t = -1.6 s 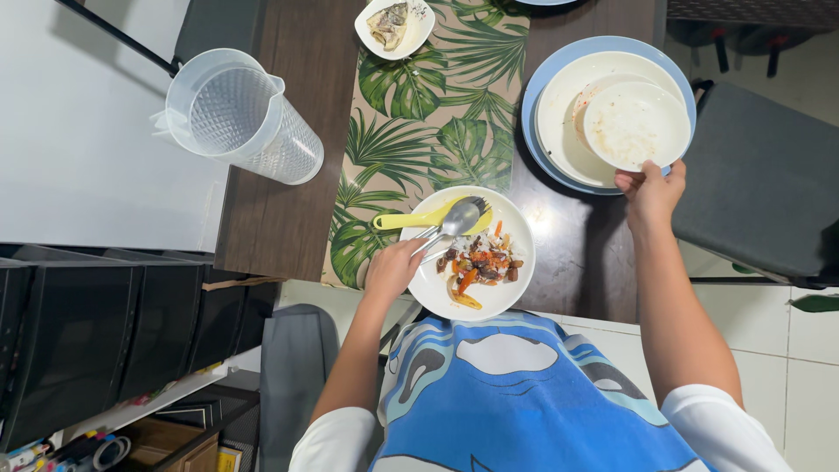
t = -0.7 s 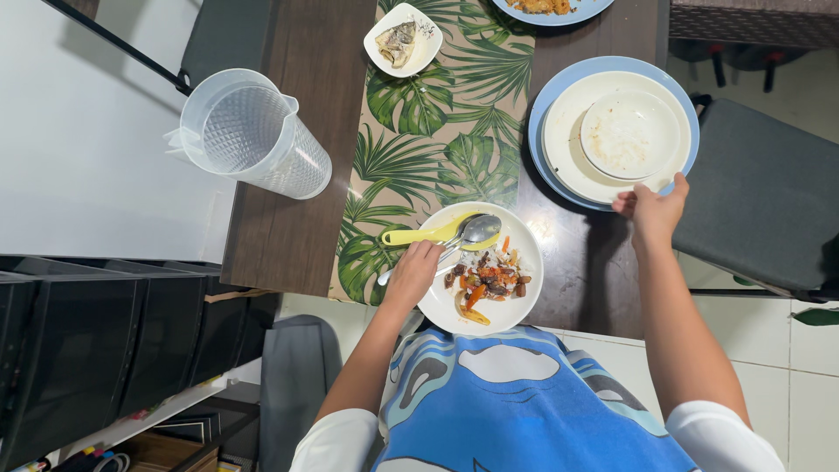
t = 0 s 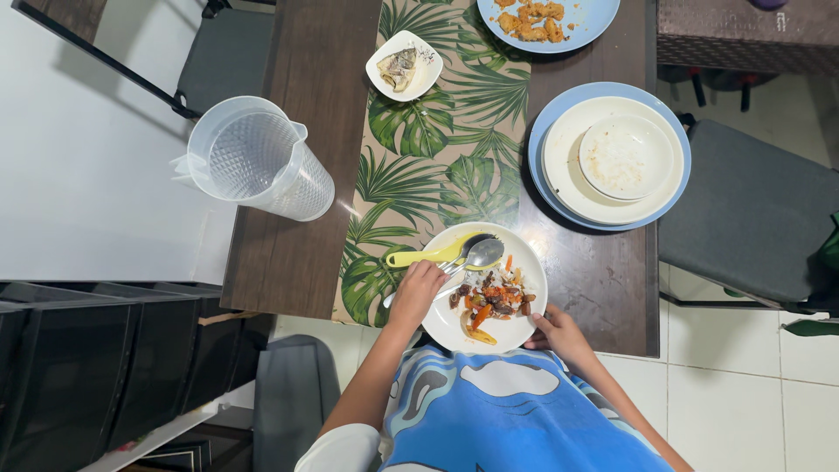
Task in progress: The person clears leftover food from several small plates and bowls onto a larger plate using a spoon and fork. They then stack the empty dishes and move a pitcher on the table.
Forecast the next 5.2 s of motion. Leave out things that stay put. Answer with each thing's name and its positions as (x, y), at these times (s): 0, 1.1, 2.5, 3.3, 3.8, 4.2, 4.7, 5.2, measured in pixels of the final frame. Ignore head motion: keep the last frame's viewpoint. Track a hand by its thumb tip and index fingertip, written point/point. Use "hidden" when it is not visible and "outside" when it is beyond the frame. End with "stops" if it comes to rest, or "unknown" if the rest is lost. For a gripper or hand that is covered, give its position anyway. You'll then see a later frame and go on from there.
small round white bowl: (624, 159) (624, 159) (624, 159) (624, 159) (624, 159) (624, 159) (734, 162) (702, 193)
stack of blue and white plates: (608, 156) (608, 156) (608, 156) (608, 156) (608, 156) (608, 156) (717, 156) (689, 187)
white plate with food scraps: (481, 287) (463, 231) (508, 217) stops
yellow serving spoon and metal cutlery bunch: (446, 258) (431, 244) (480, 236) stops
left hand: (445, 278)/(439, 276) (428, 261)/(396, 227) (409, 275)/(371, 248) (687, 366)/(685, 356) (674, 322)/(664, 306) (657, 249)/(646, 244) (666, 225)/(651, 223) (643, 259)/(628, 253)
right hand: (535, 314)/(530, 311) (469, 276)/(467, 264) (468, 284)/(465, 272) (694, 361)/(685, 352) (754, 372)/(741, 363) (817, 276)/(807, 247) (797, 142)/(788, 124) (787, 169)/(775, 173)

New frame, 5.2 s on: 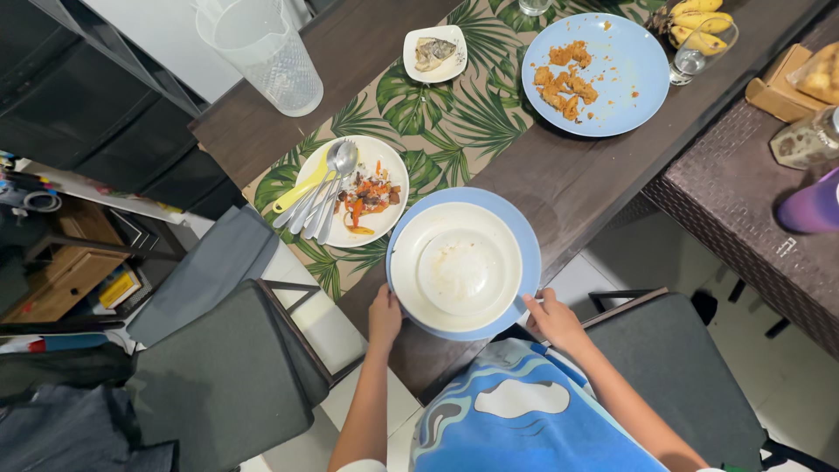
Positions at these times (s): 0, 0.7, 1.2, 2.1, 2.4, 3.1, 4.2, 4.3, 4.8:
metal spoon: hidden hidden hidden (346, 166) (379, 136) (622, 90) (599, 70) (618, 50) (626, 45)
large light blue plate: (595, 75) (595, 75) (595, 75) (595, 75) (595, 75) (595, 75) (600, 94) stops
left hand: (393, 293)/(394, 285) (415, 205)/(408, 197) (366, 192)/(363, 192) (347, 189)/(338, 190) (381, 165)/(375, 164) (611, 131)/(605, 116) (553, 129)/(548, 135) stops
right hand: (526, 296)/(535, 301) (545, 202)/(561, 207) (519, 164)/(521, 171) (514, 168)/(516, 174) (525, 163)/(525, 168) (625, 108)/(620, 117) (621, 90)/(604, 68) (640, 79)/(626, 54) (640, 77)/(635, 48)

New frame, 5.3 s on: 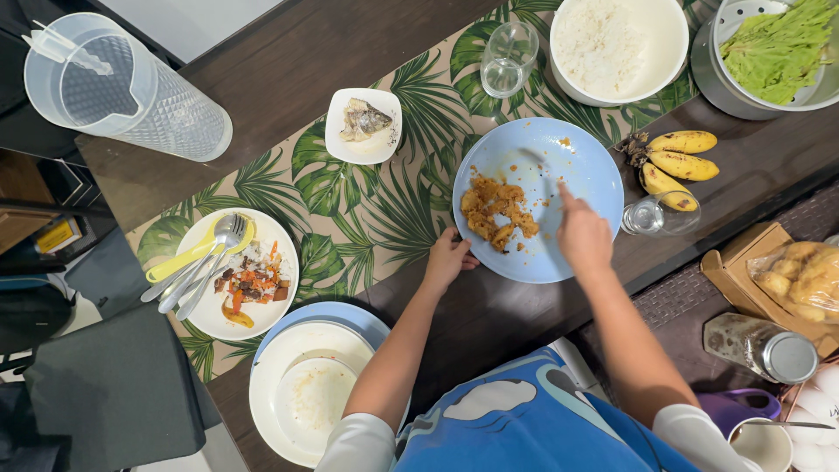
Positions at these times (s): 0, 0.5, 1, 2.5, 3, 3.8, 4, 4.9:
metal spoon: (548, 174) (531, 193) (560, 205) (531, 234) (523, 253) (530, 238) (535, 239) (557, 206)
large light blue plate: (537, 199) (537, 202) (535, 203) (508, 198) stops
orange fried leftovers: (496, 211) (496, 211) (492, 215) (475, 229) (474, 229) (476, 240) stops
small square white dish: (363, 126) (363, 126) (363, 126) (363, 126) (363, 126) (363, 126) (363, 126) (468, 162)
fish head: (364, 119) (364, 119) (364, 119) (364, 119) (364, 119) (364, 119) (364, 119) (470, 157)
left hand: (469, 239)/(466, 235) (467, 239)/(467, 235) (466, 239)/(464, 234) (464, 255)/(457, 251) (466, 254)/(460, 250) (395, 212)/(397, 208) (376, 178)/(375, 175) (437, 174)/(430, 166)
right hand: (570, 218)/(560, 184) (556, 236)/(546, 202) (572, 248)/(570, 215) (551, 278)/(543, 240) (540, 296)/(538, 267) (536, 265)/(533, 244) (539, 266)/(536, 248) (571, 236)/(568, 211)

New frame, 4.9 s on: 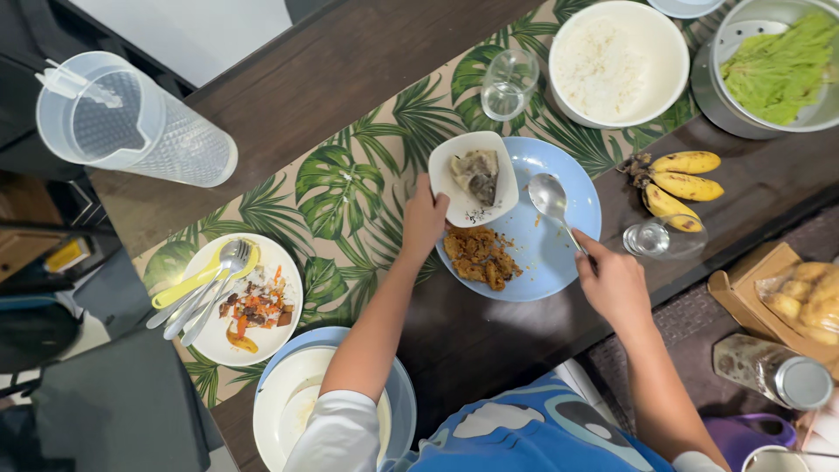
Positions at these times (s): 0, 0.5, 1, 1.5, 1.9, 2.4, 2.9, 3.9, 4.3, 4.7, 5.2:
metal spoon: (564, 223) (566, 231) (555, 240) (568, 243) (572, 240) (595, 235) (493, 269) (491, 263) (400, 299) (357, 327) (309, 307)
orange fried leftovers: (480, 254) (480, 254) (480, 254) (480, 254) (480, 254) (480, 254) (479, 235) (482, 202) stops
small square white dish: (473, 178) (515, 190) (520, 207) (500, 200) (451, 220) (416, 219) (399, 219) (393, 238) (306, 367) (308, 400) (311, 395)
fish head: (476, 174) (518, 186) (522, 202) (544, 204) (544, 211) (529, 179) stops
left hand: (443, 191)/(435, 183) (483, 200)/(477, 184) (487, 213)/(481, 196) (469, 211)/(462, 200) (422, 236)/(416, 230) (388, 241)/(384, 234) (373, 246)/(371, 242) (368, 266)/(368, 260) (287, 403)/(274, 387) (286, 434)/(277, 421) (258, 444)/(246, 445)
right hand: (579, 254)/(576, 228) (587, 256)/(576, 238) (566, 262)/(559, 244) (581, 263)/(574, 245) (585, 259)/(575, 242) (621, 254)/(622, 254) (521, 293)/(503, 270) (520, 290)/(508, 269) (432, 320)/(417, 299) (389, 345)/(370, 326) (323, 331)/(325, 331)

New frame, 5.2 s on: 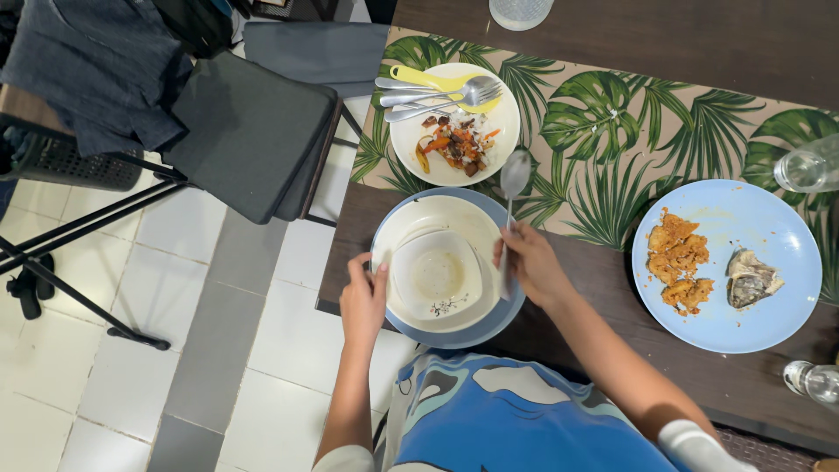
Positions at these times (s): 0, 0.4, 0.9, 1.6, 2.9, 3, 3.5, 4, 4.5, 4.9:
metal spoon: (510, 205) (455, 130) (434, 124) (433, 101) stops
left hand: (383, 266)/(369, 257) (393, 153)/(398, 147) (394, 125)/(391, 127) (421, 122)/(411, 125) (523, 148)/(530, 140) (523, 148)/(530, 139) (500, 157)/(505, 148) (482, 167)/(486, 159) (468, 177)/(471, 168) (452, 162)/(442, 175)
right hand: (506, 232)/(502, 234) (437, 135)/(434, 133) (443, 163)/(442, 156) (492, 237)/(489, 229) (608, 105)/(599, 95) (599, 104)/(593, 96) (560, 110)/(560, 101) (485, 124)/(482, 119) (476, 122)/(470, 115) (480, 130)/(475, 119)

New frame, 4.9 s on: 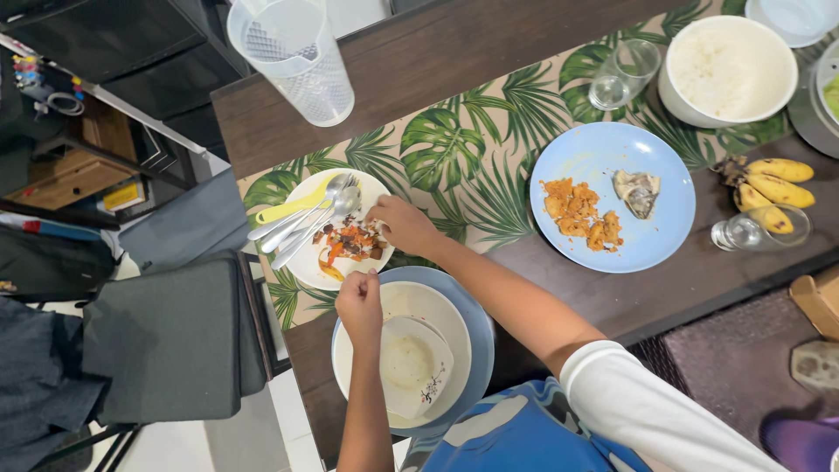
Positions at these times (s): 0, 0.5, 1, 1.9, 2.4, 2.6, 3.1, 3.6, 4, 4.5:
large light blue plate: (612, 197) (612, 197) (600, 206) (618, 202) (601, 211) (632, 200) outside outside outside outside
orange fried leftovers: (581, 214) (581, 214) (581, 214) (581, 214) (572, 223) (597, 214) (788, 111) (813, 69) (802, 71) (827, 63)
fish head: (636, 191) (636, 191) (636, 191) (636, 191) (632, 204) (667, 190) outside outside stops
left hand: (373, 271)/(371, 287) (477, 260)/(481, 255) (540, 250)/(538, 248) (573, 242)/(565, 239) (524, 235)/(500, 222) (544, 233)/(519, 211) (721, 128)/(709, 104) (760, 111)/(751, 111) (756, 112)/(746, 108) (751, 111)/(752, 117)
right hand: (379, 229)/(369, 222) (558, 268)/(551, 262) (642, 265)/(654, 258) (630, 270)/(617, 277) (622, 274)/(613, 263) (651, 270)/(644, 257) outside (835, 145)/outside (826, 140)/outside outside

